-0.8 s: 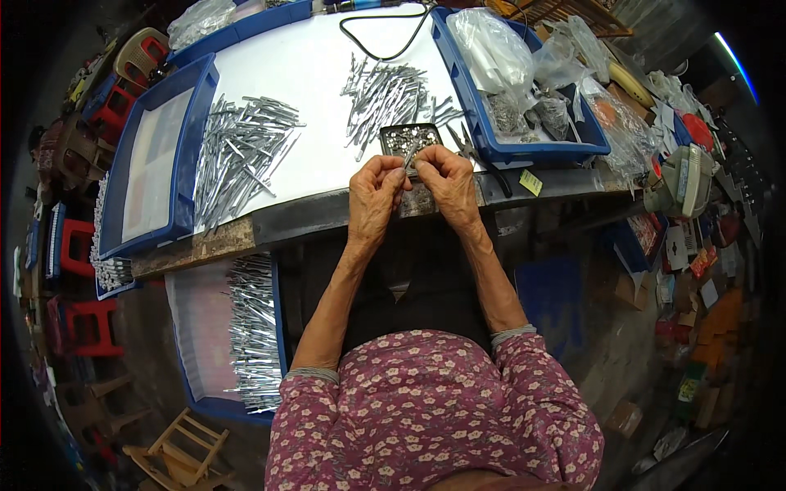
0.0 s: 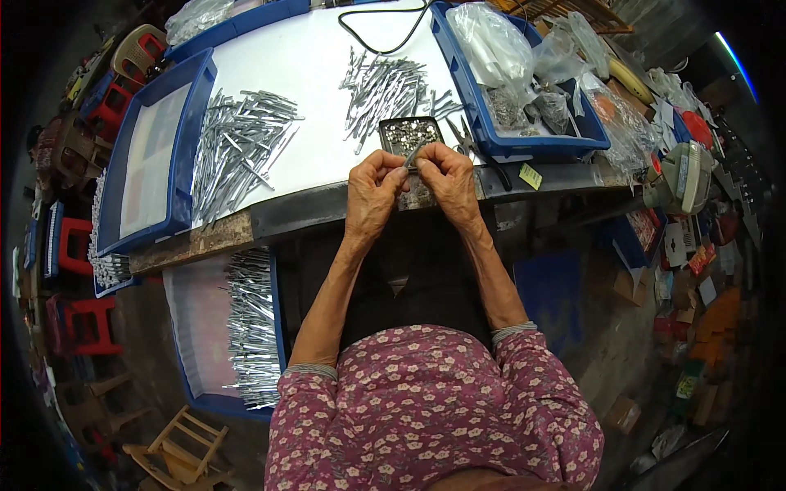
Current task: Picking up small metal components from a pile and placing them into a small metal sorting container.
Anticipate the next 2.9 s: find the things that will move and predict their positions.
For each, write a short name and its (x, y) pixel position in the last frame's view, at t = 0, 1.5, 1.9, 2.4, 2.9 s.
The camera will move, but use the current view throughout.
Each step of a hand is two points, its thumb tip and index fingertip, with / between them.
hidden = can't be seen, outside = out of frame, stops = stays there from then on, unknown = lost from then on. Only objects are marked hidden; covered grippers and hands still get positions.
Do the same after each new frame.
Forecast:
thin gray zipper strip: (411, 156) (391, 148) (393, 143) (364, 147) (363, 144)
left hand: (404, 170)/(406, 169) (382, 162)/(385, 164) (382, 156)/(384, 156) (358, 166)/(362, 166) (355, 167)/(358, 161)
right hand: (419, 160)/(418, 166) (396, 154)/(398, 161) (401, 149)/(398, 154) (397, 134)/(396, 135) (406, 142)/(403, 139)

